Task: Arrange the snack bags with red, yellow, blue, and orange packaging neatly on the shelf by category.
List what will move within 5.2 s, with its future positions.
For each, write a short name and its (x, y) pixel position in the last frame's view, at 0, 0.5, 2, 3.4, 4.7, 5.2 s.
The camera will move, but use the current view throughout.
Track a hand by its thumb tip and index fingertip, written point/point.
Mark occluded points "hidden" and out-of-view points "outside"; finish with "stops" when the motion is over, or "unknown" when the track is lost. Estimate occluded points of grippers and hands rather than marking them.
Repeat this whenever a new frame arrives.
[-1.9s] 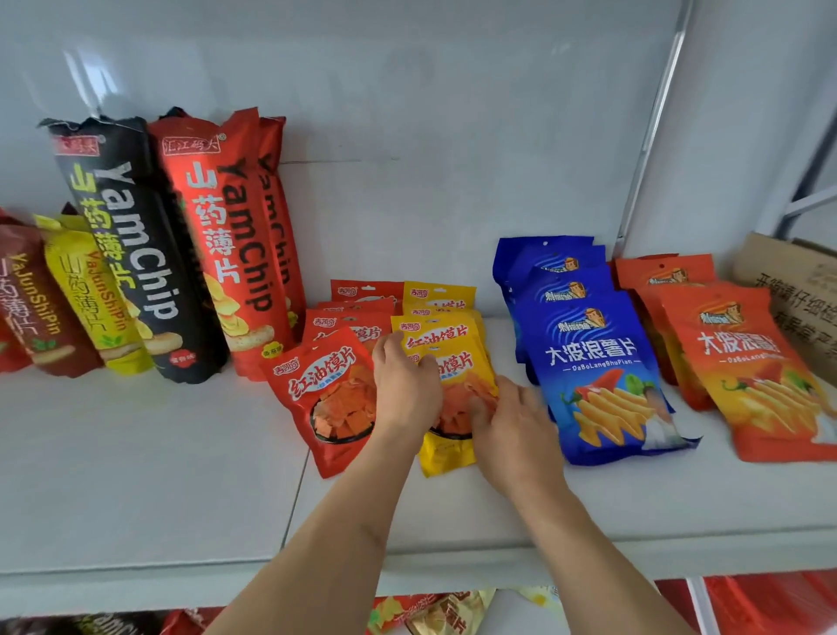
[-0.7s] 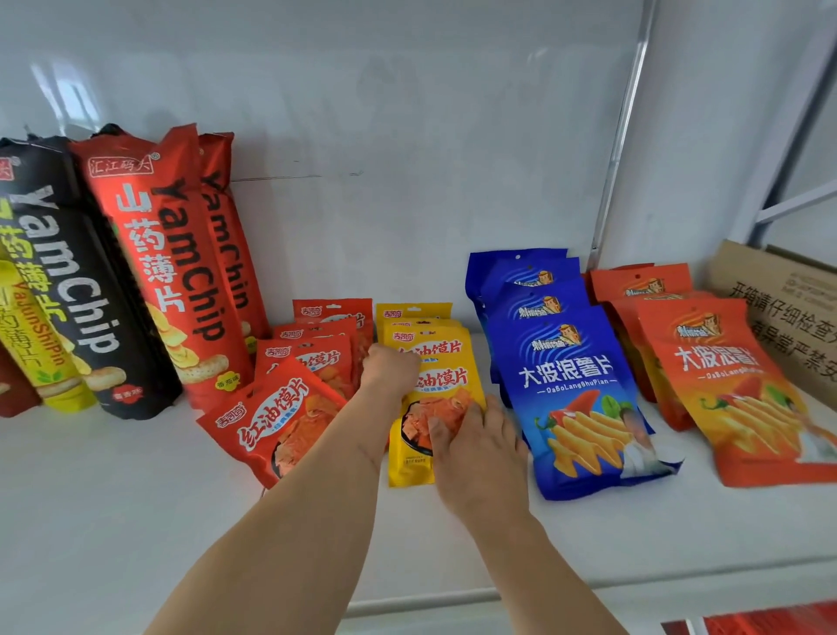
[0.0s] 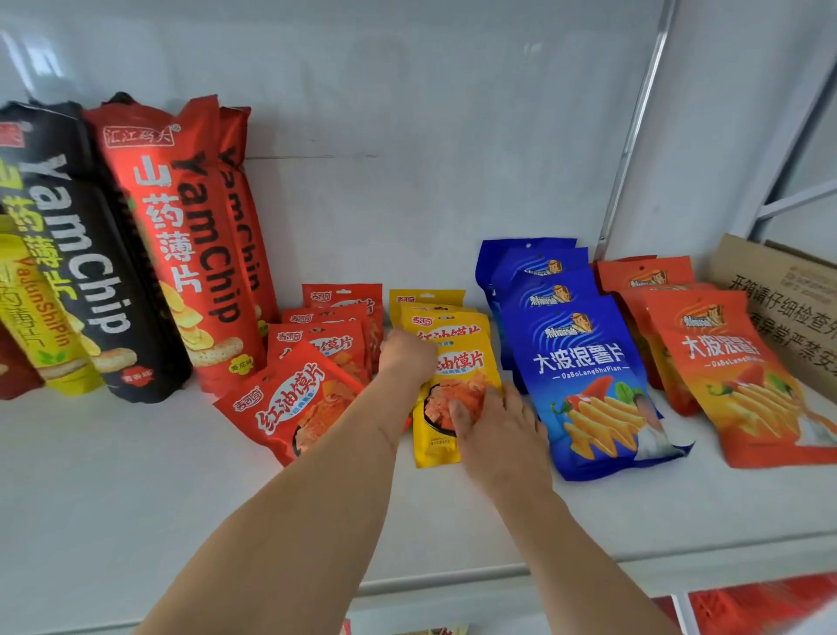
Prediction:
flat yellow snack packet: (455, 403) (476, 400) stops
flat red snack packet: (301, 408) (329, 427) (337, 404) (345, 408) (341, 398) (367, 401)
flat red snack packet: (327, 343) (327, 343) (328, 330) (339, 334) (348, 331) (348, 331)
left hand: (427, 345)/(404, 340) (294, 363)/(261, 340) (322, 350)/(308, 345) (322, 342)/(308, 334) (270, 386)/(260, 374) (103, 357)/(76, 338)
right hand: (458, 397)/(488, 381) (370, 401)/(392, 372) (327, 380)/(375, 348) (301, 422)/(345, 381) (303, 410)/(350, 380) (207, 371)/(269, 329)

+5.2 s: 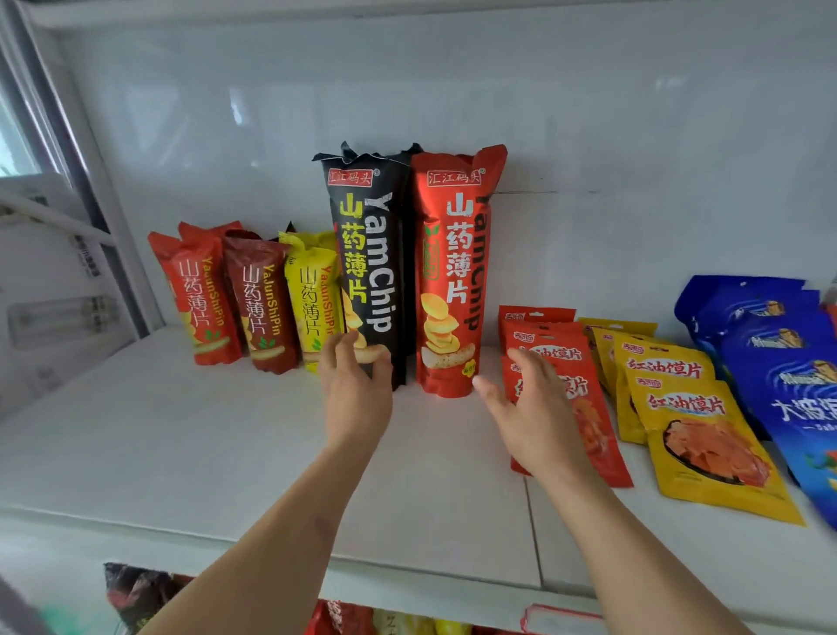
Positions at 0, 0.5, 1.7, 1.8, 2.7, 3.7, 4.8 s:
small yellow yam chip bag: (314, 304) (314, 304) (314, 304) (314, 304) (311, 292) (336, 311) (336, 313)
left hand: (383, 350)/(358, 333) (378, 281)/(329, 255) (394, 300)/(342, 273) (396, 300)/(342, 273) (359, 310)/(318, 287) (291, 232)/(305, 230) (330, 233)/(335, 234)
right hand: (476, 373)/(511, 343) (415, 346)/(476, 317) (424, 364)/(467, 328) (425, 365)/(468, 330) (396, 385)/(442, 358) (294, 345)/(342, 333) (307, 348)/(353, 330)

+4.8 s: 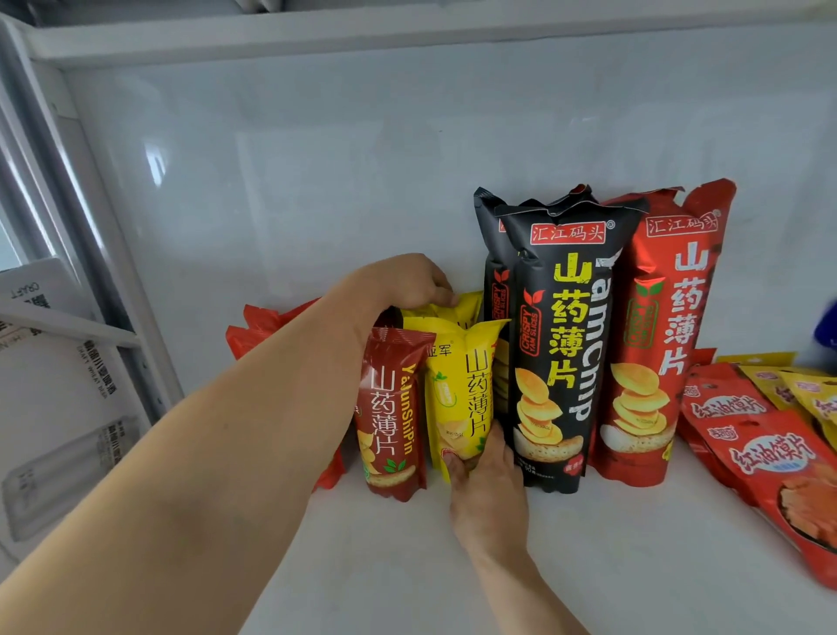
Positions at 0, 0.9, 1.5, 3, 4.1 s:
small maroon yam chip bag: (392, 411) (390, 413) (386, 403) (392, 392) (381, 392)
small red yam chip bag: (268, 351) (268, 351) (268, 351) (292, 405) (291, 399)
left hand: (459, 297)/(448, 296) (414, 320)/(402, 305) (394, 355)/(372, 314) (305, 462)/(265, 416) (281, 483)/(244, 461)
right hand: (448, 448)/(494, 413) (449, 449)/(496, 416) (447, 449)/(496, 418) (362, 468)/(403, 436) (372, 479)/(403, 449)

